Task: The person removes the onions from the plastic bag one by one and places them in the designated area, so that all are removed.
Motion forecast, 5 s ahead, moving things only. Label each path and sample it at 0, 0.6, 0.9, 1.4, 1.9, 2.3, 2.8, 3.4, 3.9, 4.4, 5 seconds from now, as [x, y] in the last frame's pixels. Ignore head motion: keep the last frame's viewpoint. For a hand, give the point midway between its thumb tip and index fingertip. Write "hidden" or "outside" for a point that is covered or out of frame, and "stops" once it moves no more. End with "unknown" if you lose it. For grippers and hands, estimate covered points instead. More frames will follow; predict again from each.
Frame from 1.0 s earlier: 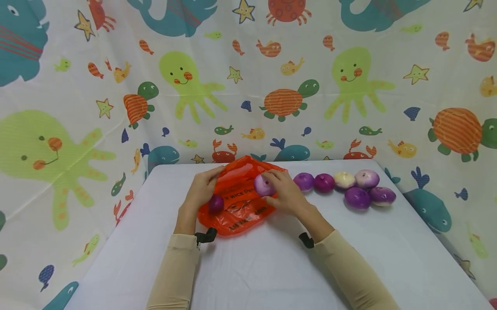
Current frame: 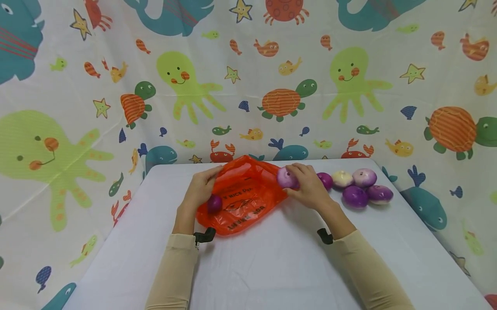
pale purple onion: [287, 177] [294, 177] [301, 178] [315, 180] [324, 183] [330, 190] [331, 196] [331, 198] stops
right hand: [281, 179] [288, 180] [294, 180] [310, 181] [319, 185] [323, 191] [324, 197] [325, 198] [327, 198] [327, 197] [316, 177]

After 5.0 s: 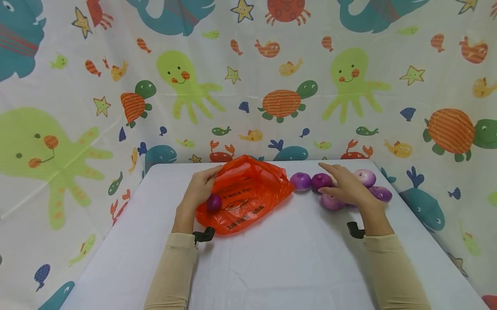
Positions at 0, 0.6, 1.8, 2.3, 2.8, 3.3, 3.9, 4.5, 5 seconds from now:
dark purple onion: [214, 203] [214, 203] [214, 203] [214, 203] [214, 203] [214, 203] [214, 204] [215, 207] [231, 202]
right hand: [316, 178] [291, 178] [238, 196] [225, 202] [219, 202] [211, 201] [204, 203] [204, 207] [221, 203]

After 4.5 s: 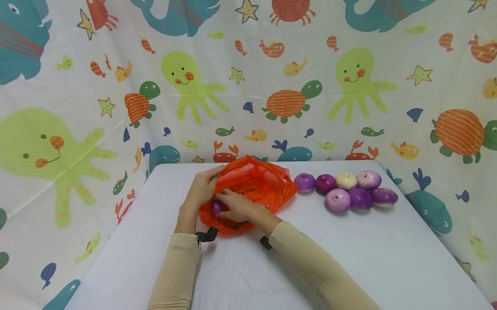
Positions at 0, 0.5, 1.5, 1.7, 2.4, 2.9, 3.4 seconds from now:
dark purple onion: [219, 207] [234, 202] [274, 186] [281, 185] [304, 184] [309, 188] [311, 193]
right hand: [208, 207] [225, 203] [266, 189] [273, 187] [296, 187] [302, 189] [303, 193]

